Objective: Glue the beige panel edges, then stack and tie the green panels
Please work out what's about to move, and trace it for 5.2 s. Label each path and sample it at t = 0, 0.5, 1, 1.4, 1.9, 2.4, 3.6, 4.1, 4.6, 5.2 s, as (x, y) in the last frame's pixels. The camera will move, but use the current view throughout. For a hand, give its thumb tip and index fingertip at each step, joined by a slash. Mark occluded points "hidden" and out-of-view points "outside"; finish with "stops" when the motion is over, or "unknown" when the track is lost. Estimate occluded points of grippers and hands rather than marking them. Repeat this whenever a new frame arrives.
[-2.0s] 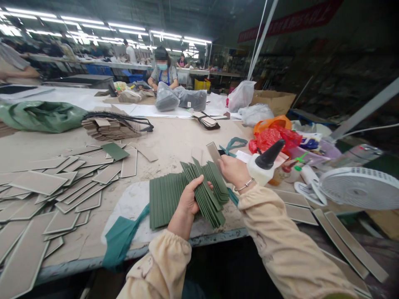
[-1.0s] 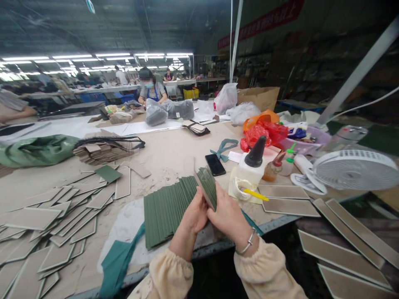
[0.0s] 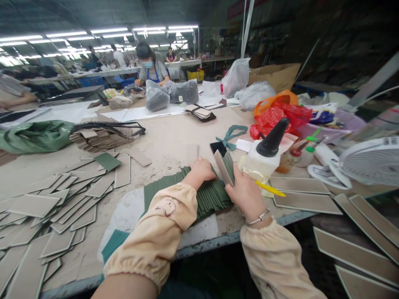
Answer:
long stack of green panels: (199, 195) (191, 195) (189, 195) (169, 204) (168, 203) (175, 203) (171, 206) stops
thick bunch of green-and-beige panels: (225, 169) (222, 175) (218, 181) hidden hidden hidden hidden hidden hidden hidden
bunch of beige-backed panels: hidden hidden hidden hidden hidden hidden (26, 283) (52, 278) outside (98, 218)
left hand: (217, 179)/(208, 164) (183, 181)/(174, 169) (170, 203)/(158, 192) (154, 215)/(151, 204) (146, 216)/(137, 206) (166, 182)/(161, 173) (40, 271)/(6, 271) (21, 261)/(26, 261) outside (95, 231)/(92, 222)

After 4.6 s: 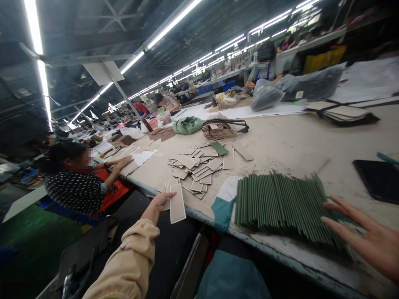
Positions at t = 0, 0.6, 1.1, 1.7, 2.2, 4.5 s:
bunch of beige-backed panels: (177, 203) (217, 183) (208, 161) (223, 175) (300, 192) hidden
left hand: (179, 191)/(179, 195) (215, 190)/(214, 183) (210, 165)/(207, 161) (219, 174)/(216, 172) (289, 200)/(285, 187) (205, 170)/(205, 172)
right hand: (328, 218)/(332, 197) (324, 216)/(327, 196) (331, 215)/(334, 195) (329, 212)/(331, 194) (315, 222)/(322, 196) (331, 223)/(348, 198)

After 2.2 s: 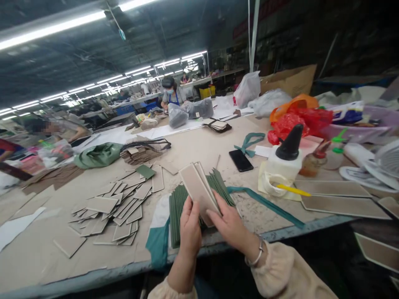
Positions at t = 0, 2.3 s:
left hand: (194, 202)/(193, 192) (129, 206)/(131, 207)
right hand: (212, 210)/(211, 188) (226, 201)/(229, 180)

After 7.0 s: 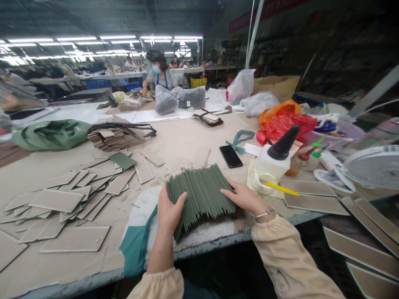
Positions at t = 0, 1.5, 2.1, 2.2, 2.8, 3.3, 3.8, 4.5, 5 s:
right hand: (223, 189)/(219, 179) (229, 189)/(225, 180) (231, 188)/(224, 178) (232, 188)/(224, 177) (232, 189)/(226, 174) (232, 189)/(224, 180) (234, 190)/(227, 190) (232, 194)/(228, 190) (231, 195)/(228, 190)

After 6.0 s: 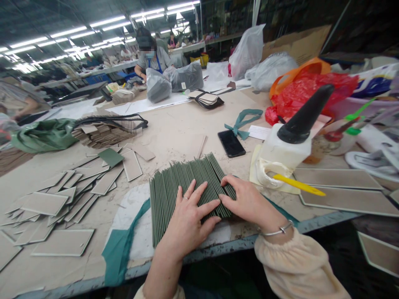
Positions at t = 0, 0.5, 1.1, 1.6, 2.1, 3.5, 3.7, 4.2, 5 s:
long stack of green panels: (191, 195) (190, 193) (183, 197) (183, 198) (182, 198) (181, 198) stops
left hand: (215, 217)/(221, 202) (214, 218)/(220, 202) (209, 216)/(215, 210) (208, 215)/(215, 211) (208, 216)/(215, 212) (202, 224)/(204, 216) (201, 224)/(205, 217) (202, 223)/(208, 217) (184, 220)/(190, 214)
right hand: (224, 194)/(221, 187) (228, 194)/(219, 196) (222, 204)/(219, 196) (217, 211)/(220, 196) (224, 206)/(218, 193) (212, 218)/(216, 205) (212, 218)/(216, 206) (210, 220)/(216, 206) (216, 212)/(202, 202)

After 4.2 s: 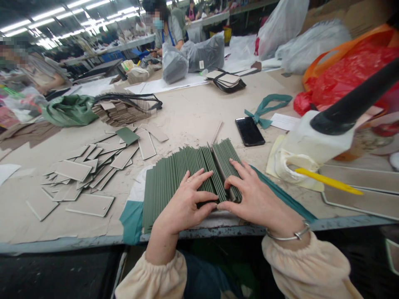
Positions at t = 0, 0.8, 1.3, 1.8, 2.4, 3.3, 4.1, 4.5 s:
left hand: (213, 205)/(219, 200) (196, 200)/(201, 195) (199, 204)/(206, 202) (199, 206)/(207, 205) (202, 207)/(211, 205) (181, 204)/(197, 201) (186, 205)/(202, 202) (186, 207)/(203, 202)
right hand: (221, 204)/(229, 191) (228, 197)/(215, 186) (217, 205)/(219, 196) (215, 205)/(220, 196) (214, 204)/(220, 197) (217, 200)/(210, 198) (210, 204)/(211, 198) (207, 201)/(201, 187)

